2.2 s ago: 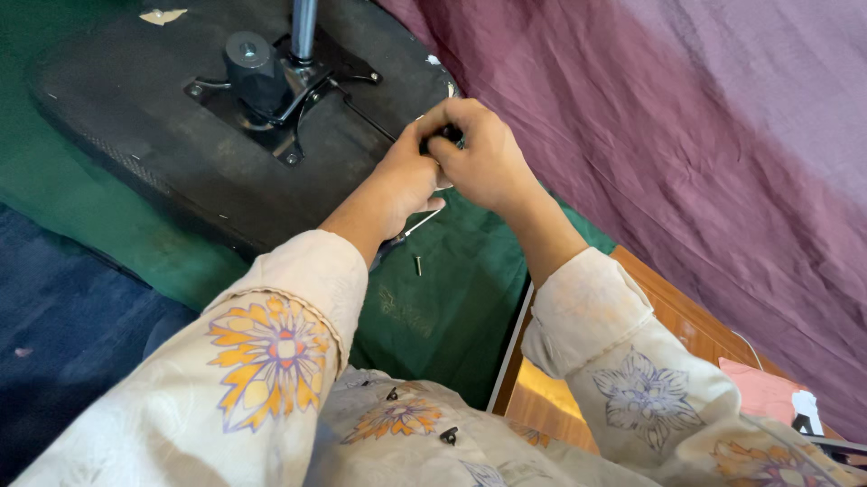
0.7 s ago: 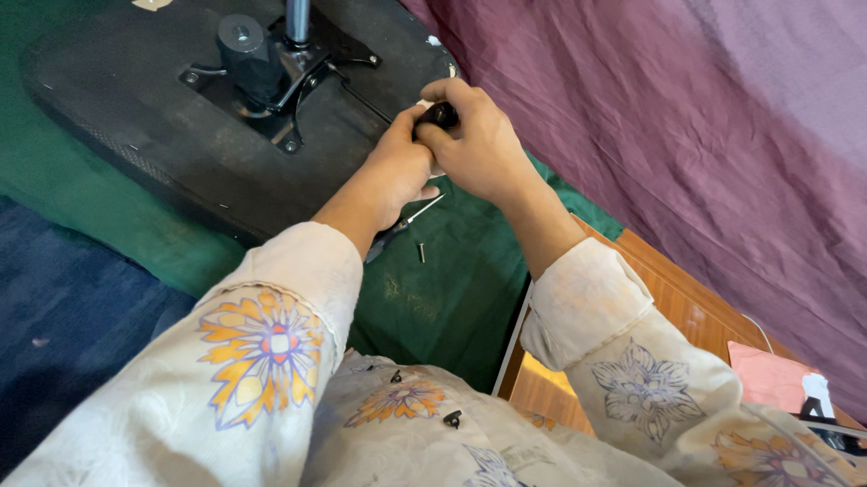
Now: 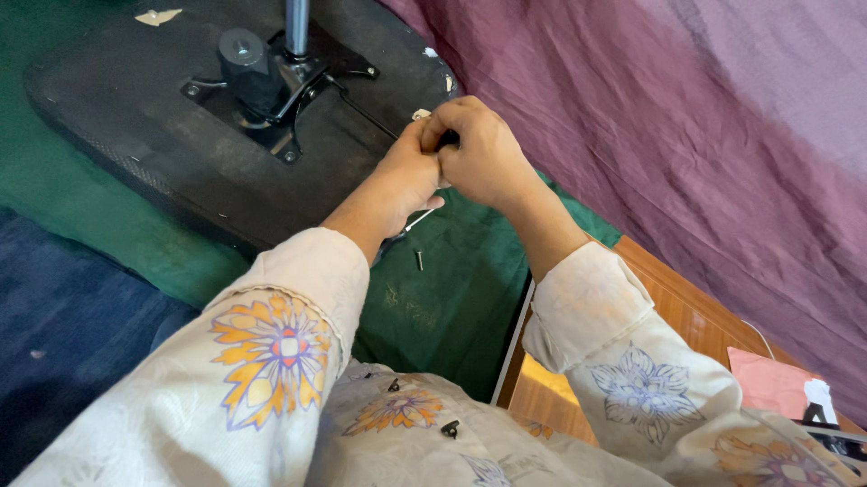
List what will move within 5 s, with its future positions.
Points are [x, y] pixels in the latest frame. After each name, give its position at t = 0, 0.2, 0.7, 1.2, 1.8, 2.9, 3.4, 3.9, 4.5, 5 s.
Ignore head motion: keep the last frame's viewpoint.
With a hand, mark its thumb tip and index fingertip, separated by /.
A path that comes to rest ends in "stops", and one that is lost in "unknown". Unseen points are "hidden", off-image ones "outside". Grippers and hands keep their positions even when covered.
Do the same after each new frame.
left hand: [450, 161]/[450, 130] [443, 155]/[437, 116] [442, 151]/[446, 124] [444, 165]/[447, 128] [448, 165]/[451, 138] [444, 156]/[451, 133] [441, 160]/[449, 136] [440, 162]/[444, 136] [439, 166]/[434, 127] [366, 202]/[364, 166]
right hand: [438, 148]/[427, 136] [432, 131]/[450, 114] [435, 132]/[443, 117] [443, 144]/[432, 122] [441, 150]/[435, 124] [432, 128]/[451, 121] [432, 133]/[456, 123] [434, 134]/[449, 123] [449, 128]/[465, 98] [453, 121]/[463, 92]

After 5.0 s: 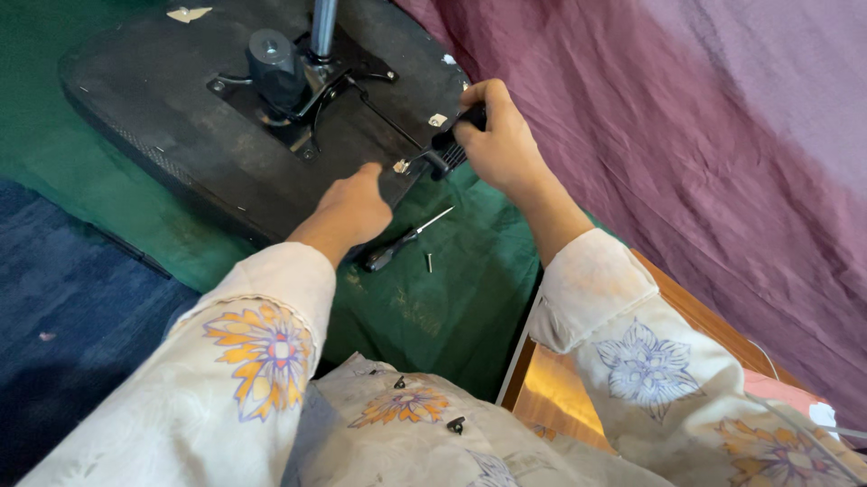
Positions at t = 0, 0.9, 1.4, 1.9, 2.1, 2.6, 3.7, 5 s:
large black-handled screwdriver: [450, 134] [448, 133] [452, 134] [451, 136] [453, 136] hidden [450, 161] [457, 139]
left hand: [374, 205]/[372, 171] [328, 243]/[335, 205] [327, 248]/[336, 212] [359, 257]/[356, 219] [402, 302]/[407, 288] [416, 364]/[507, 307] unknown
right hand: [459, 127]/[470, 99] [445, 126]/[463, 102] [454, 114]/[473, 98] [446, 122]/[462, 114] [454, 125]/[468, 110] [466, 129]/[483, 114] [443, 155]/[457, 139] [477, 144]/[462, 115]

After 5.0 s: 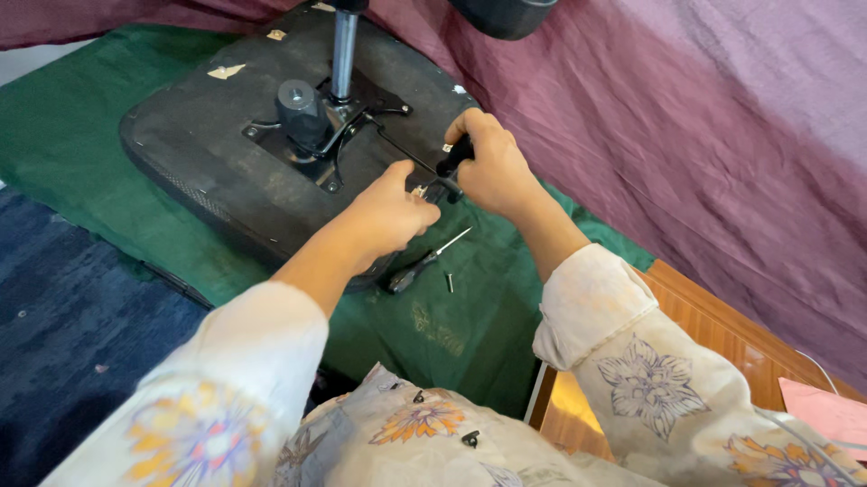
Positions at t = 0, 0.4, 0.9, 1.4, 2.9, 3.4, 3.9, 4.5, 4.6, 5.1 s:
large black-handled screwdriver: [452, 160] [437, 159] [441, 152] [442, 149] [433, 152] [431, 155] [430, 160] [443, 156] stops
left hand: [434, 215]/[412, 170] [445, 201]/[431, 154] [451, 186]/[446, 153] [445, 187]/[451, 149] [437, 187]/[438, 148] [439, 190]/[438, 151] [440, 193]/[441, 153] [449, 197]/[452, 160] [447, 197]/[452, 160] [450, 187]/[448, 154]
right hand: [473, 163]/[455, 136] [429, 174]/[436, 131] [421, 157]/[431, 129] [425, 157]/[436, 138] [415, 161]/[434, 135] [418, 166]/[423, 140] [429, 170]/[415, 150] [432, 165]/[446, 141] [430, 157]/[441, 141] [440, 160]/[439, 139]

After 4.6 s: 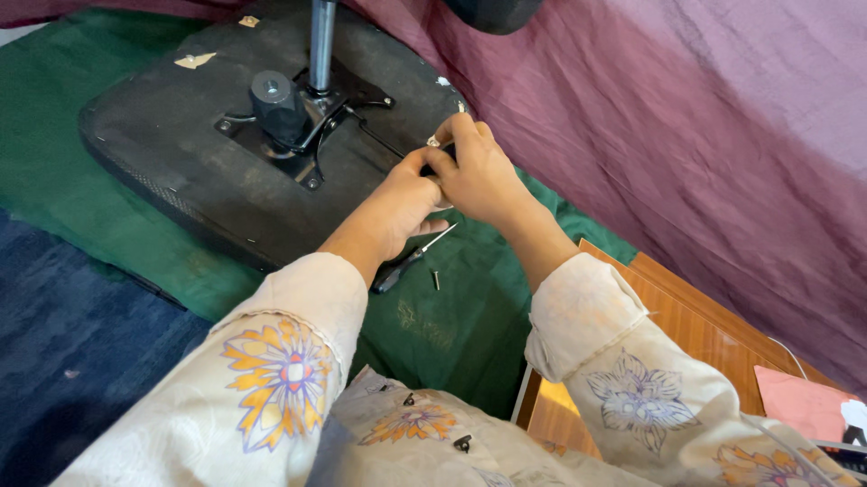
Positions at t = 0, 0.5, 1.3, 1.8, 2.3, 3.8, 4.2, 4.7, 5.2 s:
large black-handled screwdriver: [442, 156] [440, 156] [435, 158] [440, 134] [444, 130] [460, 142] [465, 151] stops
left hand: [447, 195]/[451, 158] [450, 185]/[447, 152] [445, 192]/[442, 151] [421, 150]/[428, 116] [445, 143]/[433, 115] [447, 159]/[446, 134] [444, 154]/[458, 125] [454, 162]/[463, 133] [457, 147]/[466, 129]
right hand: [431, 155]/[441, 139] [440, 158]/[439, 136] [438, 144]/[456, 119] [435, 152]/[444, 106] [445, 151]/[440, 114] [445, 173]/[444, 124] [441, 169]/[441, 133] [446, 168]/[443, 129] [443, 161]/[455, 132]

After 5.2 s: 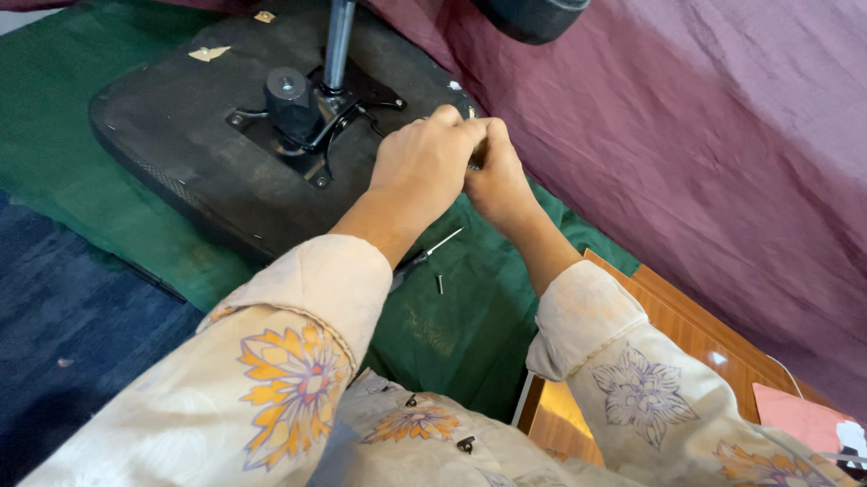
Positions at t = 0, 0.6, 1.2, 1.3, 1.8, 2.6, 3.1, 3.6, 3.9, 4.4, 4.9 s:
large black-handled screwdriver: [477, 152] hidden hidden hidden hidden [462, 149] [459, 151] [457, 152] [462, 149] [470, 148] [474, 136]
left hand: [465, 148]/[475, 131] [464, 158]/[457, 131] [466, 155]/[457, 125] [468, 159]/[459, 126] [469, 164]/[464, 127] [466, 163]/[456, 124] [464, 168]/[452, 131] [465, 169]/[451, 133] [432, 155]/[429, 136] [459, 152]/[483, 120] [465, 134]/[451, 116]
right hand: [450, 162]/[464, 134] [446, 165]/[440, 141] [443, 168]/[435, 145] [449, 164]/[437, 146] [452, 165]/[440, 149] [451, 169]/[441, 147] [448, 176]/[439, 152] [446, 174]/[441, 155] [448, 163]/[469, 125] [453, 160]/[458, 133] [456, 150]/[463, 121]

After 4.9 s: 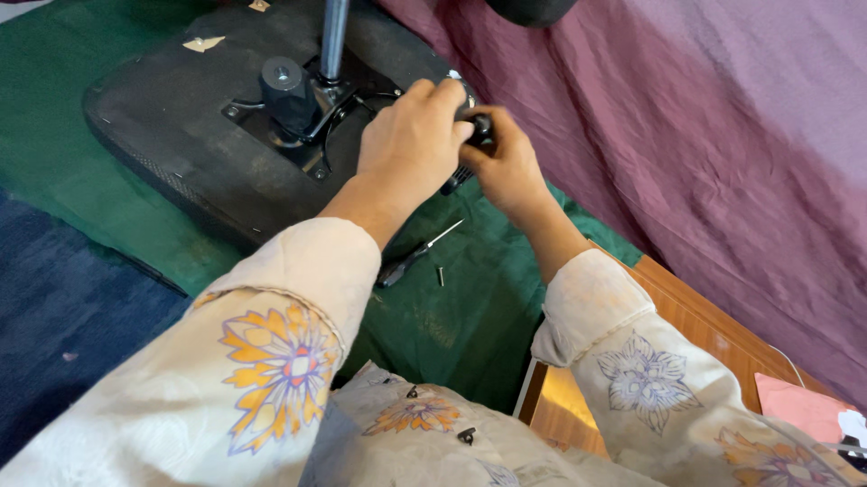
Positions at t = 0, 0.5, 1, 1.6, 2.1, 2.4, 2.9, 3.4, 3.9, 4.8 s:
large black-handled screwdriver: [475, 130] [450, 139] [453, 131] [458, 130] [460, 132] [466, 134] [463, 140] [468, 134] [461, 130] [459, 126]
left hand: [467, 127]/[452, 109] [422, 156]/[420, 131] [437, 152]/[442, 123] [444, 154]/[445, 113] [448, 162]/[443, 117] [452, 164]/[444, 119] [440, 162]/[431, 115] [443, 154]/[434, 115] [433, 158]/[425, 123] [432, 152]/[428, 113]
right hand: [457, 144]/[464, 114] [450, 143]/[455, 115] [442, 144]/[454, 105] [448, 139]/[456, 102] [453, 133]/[468, 119] [455, 133]/[460, 126] [478, 142]/[470, 108] [458, 129]/[477, 102] [454, 125]/[468, 100] [451, 122]/[464, 96]

